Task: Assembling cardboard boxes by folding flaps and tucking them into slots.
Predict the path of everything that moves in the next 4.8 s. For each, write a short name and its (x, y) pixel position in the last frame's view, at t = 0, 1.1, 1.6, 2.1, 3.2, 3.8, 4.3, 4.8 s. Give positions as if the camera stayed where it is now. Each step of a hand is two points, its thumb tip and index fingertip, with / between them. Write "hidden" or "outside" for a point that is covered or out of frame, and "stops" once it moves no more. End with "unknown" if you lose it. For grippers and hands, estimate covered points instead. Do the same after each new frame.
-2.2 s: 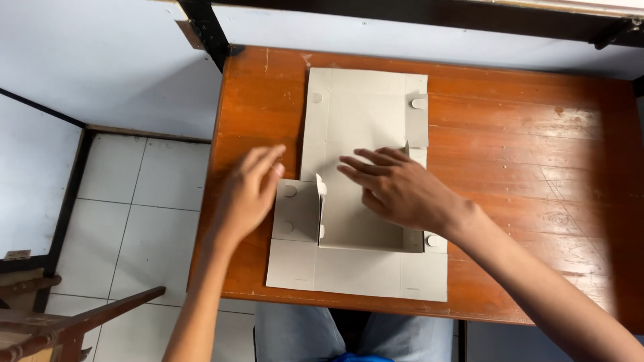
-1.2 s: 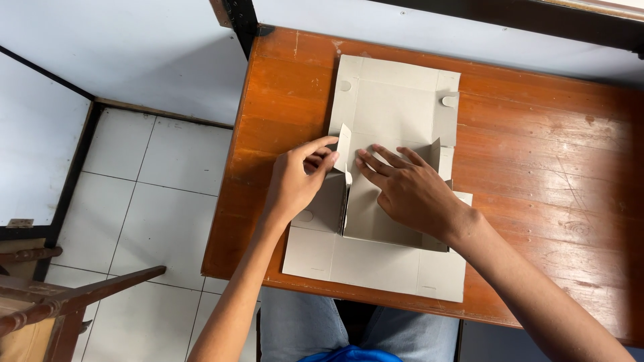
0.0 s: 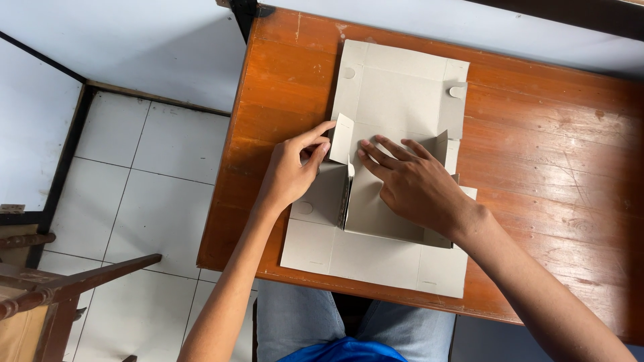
left hand: (325, 147)/(335, 124) (357, 150)/(363, 129) (355, 155)/(362, 131) (354, 157)/(364, 134) (350, 113)/(341, 89) (369, 107)/(379, 82) (376, 110)/(380, 77) (376, 112)/(382, 76)
right hand: (389, 181)/(359, 156) (383, 193)/(361, 172) (388, 186)/(358, 167) (384, 191)/(361, 171) (455, 134)/(434, 107) (452, 122)/(428, 108) (450, 112)/(436, 89) (452, 122)/(439, 95)

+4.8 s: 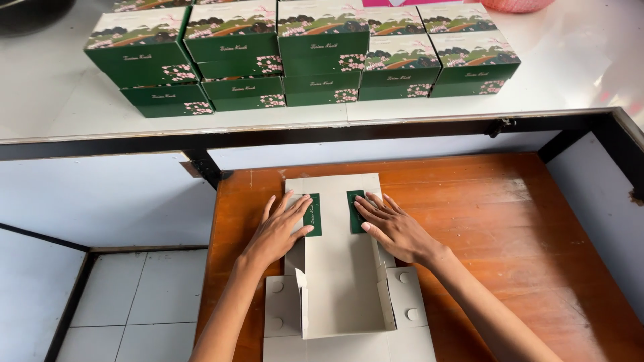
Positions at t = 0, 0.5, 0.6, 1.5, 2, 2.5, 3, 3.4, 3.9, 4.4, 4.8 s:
partly folded green and beige cardboard box: (340, 256) (339, 255) (339, 255) (339, 252) (338, 252) (337, 249) (339, 252) (338, 255) (340, 262) (345, 269) (344, 273)
left hand: (313, 227)/(312, 200) (306, 219)/(305, 198) (296, 203)/(291, 184) (303, 184)/(309, 177) (302, 188)/(307, 187) (299, 186)/(301, 172) (309, 289)/(301, 259) (302, 288)/(312, 267) (304, 287)/(300, 271) (315, 284)/(301, 266) (298, 301)/(300, 262)
right hand: (363, 223)/(354, 204) (387, 192)/(381, 179) (383, 188)/(382, 172) (371, 190)/(351, 174) (374, 192)/(351, 180) (375, 192)/(358, 167) (367, 234)/(382, 246) (370, 241)/(380, 251) (365, 260)/(380, 272) (379, 261)/(389, 252) (379, 262)/(387, 254)

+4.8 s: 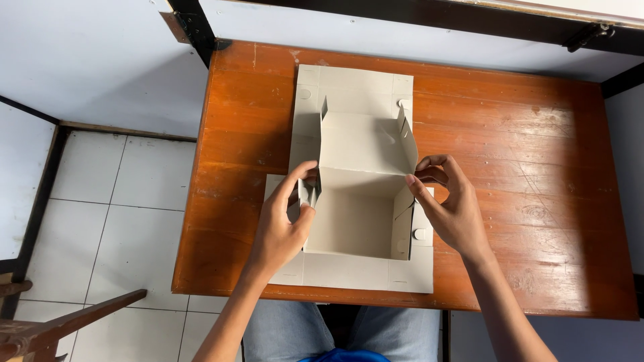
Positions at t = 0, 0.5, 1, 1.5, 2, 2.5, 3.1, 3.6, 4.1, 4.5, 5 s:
left hand: (308, 206)/(315, 164) (320, 199)/(312, 165) (404, 264)/(404, 195) (407, 263)/(414, 203) (407, 264)/(415, 196) (406, 263)/(413, 197) (406, 263)/(410, 194) (405, 263)/(404, 199) (403, 264)/(408, 206) (402, 264)/(404, 212) (399, 262)/(401, 207)
right hand: (409, 177)/(418, 170) (405, 199)/(422, 170) (419, 198)/(425, 183) (428, 201)/(424, 224) (426, 201)/(423, 223) (425, 201)/(422, 224) (418, 201)/(416, 219) (419, 201)/(413, 217) (411, 209)/(410, 209) (414, 225)/(417, 214) (413, 217)/(426, 230)

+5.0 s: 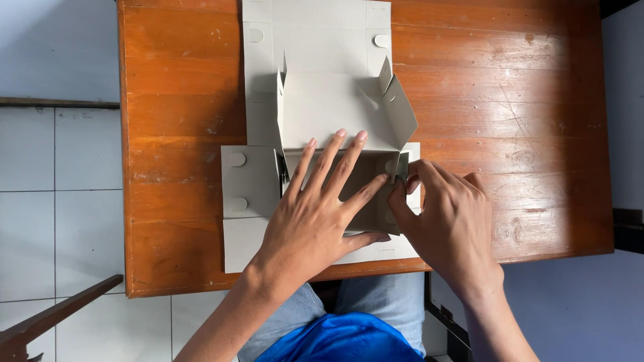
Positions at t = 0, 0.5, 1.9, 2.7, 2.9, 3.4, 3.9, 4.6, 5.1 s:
partly folded green and beige cardboard box: (341, 154) (341, 153) (346, 156) (347, 169) (345, 168) (337, 173) (343, 173) (340, 175) (339, 178)
left hand: (390, 236)/(388, 172) (389, 237)/(401, 172) (392, 242)/(364, 202) (292, 198)/(275, 179) (280, 193)/(277, 186) (269, 179)/(276, 185) (261, 176)/(275, 182) (262, 178)/(275, 181) (271, 189)/(275, 183)
right hand: (402, 181)/(417, 195) (400, 177)/(409, 185) (399, 169)/(428, 200) (329, 168)/(303, 141) (301, 164)/(276, 162) (284, 156)/(285, 158) (296, 144)/(283, 157) (301, 141)/(284, 155) (305, 139)/(284, 158)

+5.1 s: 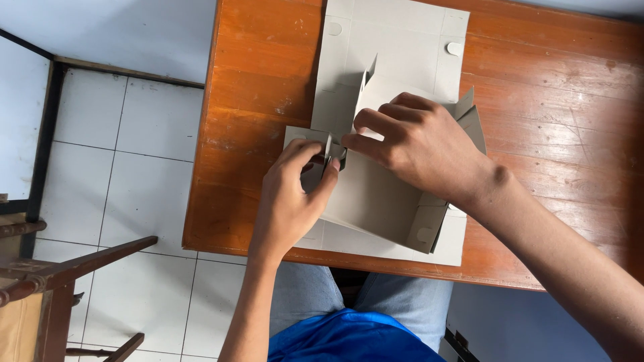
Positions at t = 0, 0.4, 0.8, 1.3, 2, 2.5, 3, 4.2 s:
partly folded green and beige cardboard box: (401, 165) (402, 165) (401, 166) (401, 169) (402, 171) (403, 169) (407, 158) (434, 186)
left hand: (335, 164)/(338, 161) (336, 156)/(340, 157) (344, 167)/(333, 162) (342, 170)/(336, 159) (341, 170)/(336, 160) (339, 171)/(335, 167) (346, 173)/(340, 171) (351, 193)/(352, 195)
right hand: (374, 124)/(351, 138) (372, 125)/(355, 141) (374, 123)/(353, 143) (374, 124)/(363, 145) (370, 129)/(365, 147) (369, 134)/(346, 139) (369, 176)/(371, 177) (365, 179)/(368, 176)

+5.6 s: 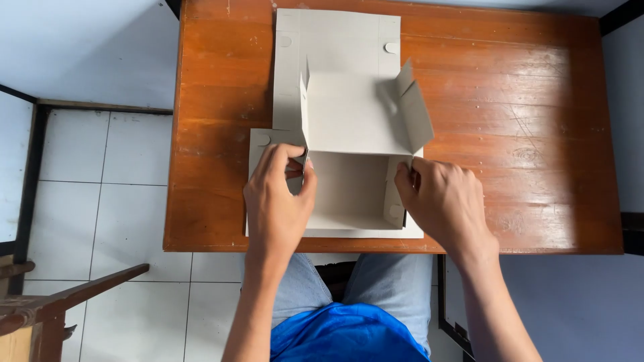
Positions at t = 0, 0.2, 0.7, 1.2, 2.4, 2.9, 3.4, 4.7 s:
partly folded green and beige cardboard box: (359, 155) (355, 151) (355, 150) (359, 157) (360, 154) (364, 150) (365, 166) (391, 140)
left hand: (306, 164)/(302, 155) (305, 163)/(294, 158) (307, 162)/(294, 188) (303, 206)/(290, 234) (312, 90)/(314, 61) (312, 85)/(314, 39) (303, 83)/(318, 76) (453, 131)/(442, 94)
right hand: (407, 168)/(426, 200) (407, 166)/(423, 190) (394, 162)/(417, 193) (398, 204)/(425, 233) (434, 111)/(424, 74) (444, 108)/(449, 64) (457, 105)/(434, 91) (471, 124)/(454, 119)

